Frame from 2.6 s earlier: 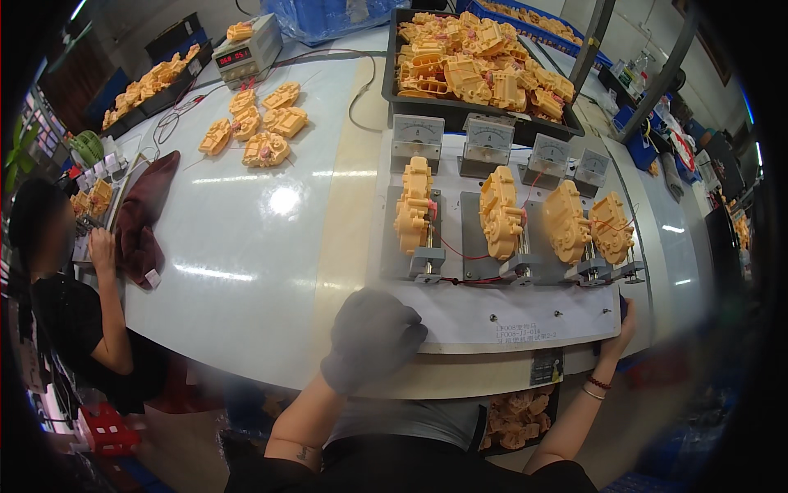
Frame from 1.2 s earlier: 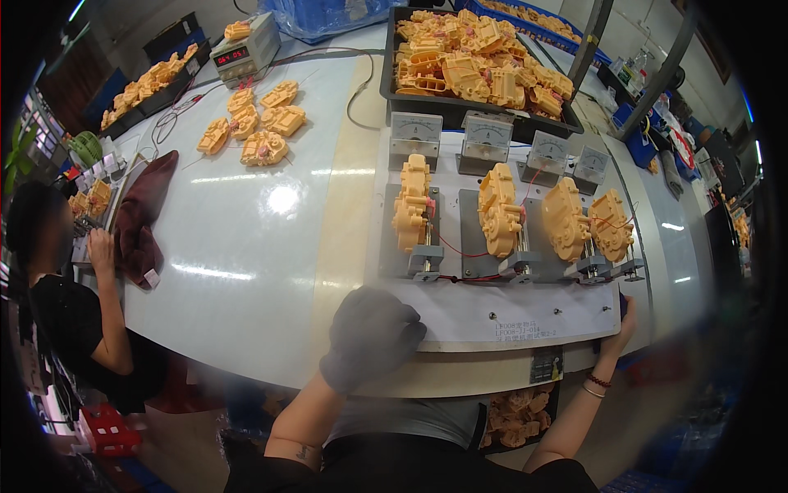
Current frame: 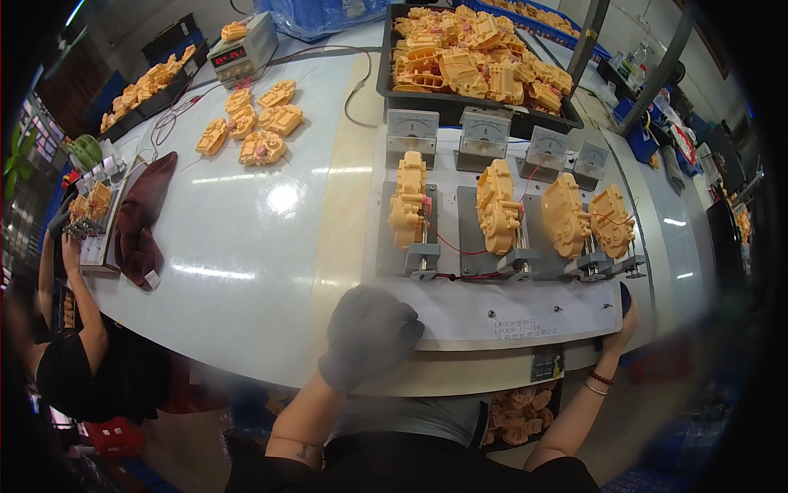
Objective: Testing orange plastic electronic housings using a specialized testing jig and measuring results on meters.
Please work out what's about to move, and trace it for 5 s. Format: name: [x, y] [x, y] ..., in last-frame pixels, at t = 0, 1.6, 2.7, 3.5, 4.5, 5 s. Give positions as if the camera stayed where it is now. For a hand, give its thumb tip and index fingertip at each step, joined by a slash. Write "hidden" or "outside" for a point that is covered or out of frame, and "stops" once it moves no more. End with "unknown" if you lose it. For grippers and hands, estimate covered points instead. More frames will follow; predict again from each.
right hand: [615, 299]/[621, 292] [615, 299]/[620, 297] [614, 301]/[617, 295] [614, 302]/[619, 296] [621, 295]/[620, 311] [621, 296]/[620, 311]

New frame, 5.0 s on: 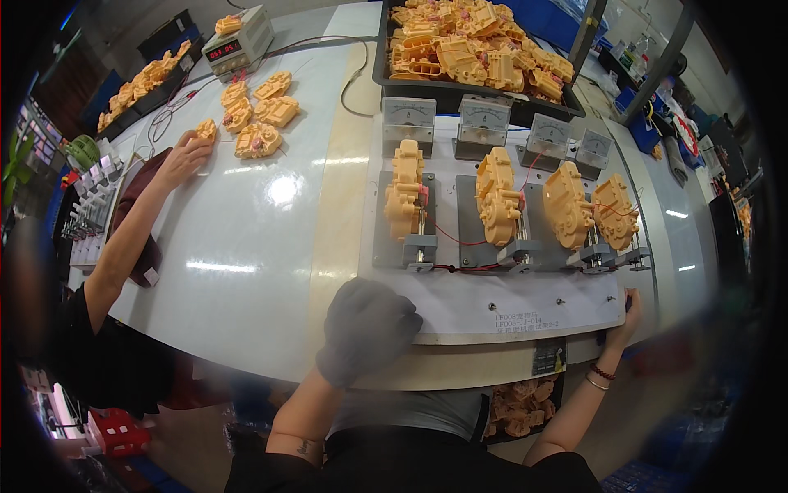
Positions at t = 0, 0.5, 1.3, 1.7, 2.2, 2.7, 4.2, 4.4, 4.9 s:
left hand: [412, 318]/[405, 320] [408, 314]/[407, 311] [408, 306]/[408, 302] [410, 309]/[406, 302] [450, 317]/[450, 307] [463, 314]/[463, 302] [420, 303]/[410, 300] [420, 307]/[407, 307] [420, 307]/[407, 315]
right hand: [624, 288]/[623, 304] [623, 288]/[622, 302] [636, 289]/[640, 288] [648, 313]/[659, 300] [506, 314]/[512, 300] [563, 306]/[569, 301] [496, 356]/[506, 350] [470, 339]/[480, 337] [471, 322]/[478, 323]

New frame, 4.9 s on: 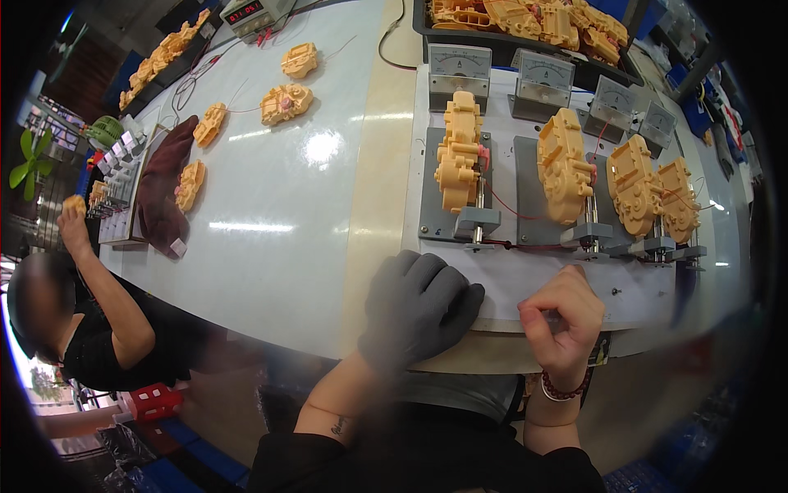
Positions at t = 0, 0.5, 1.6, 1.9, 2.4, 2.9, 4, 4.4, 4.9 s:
orange plastic housing: [459, 152] [459, 152] [459, 152] [459, 152] [462, 141] outside hidden hidden hidden
left hand: [467, 285]/[453, 295] [462, 289]/[456, 292] [456, 283]/[452, 270] [455, 284]/[451, 275] [475, 191]/[466, 135] outside [475, 281]/[463, 274] [472, 298]/[466, 293] [473, 293]/[466, 291]
right hand: [523, 309]/[531, 311] [513, 305]/[524, 309] [514, 303]/[524, 307] [517, 300]/[526, 301] [449, 309]/[458, 257] [446, 312]/[465, 239] [546, 295]/[557, 293] [542, 302]/[550, 303] [540, 293]/[547, 292]

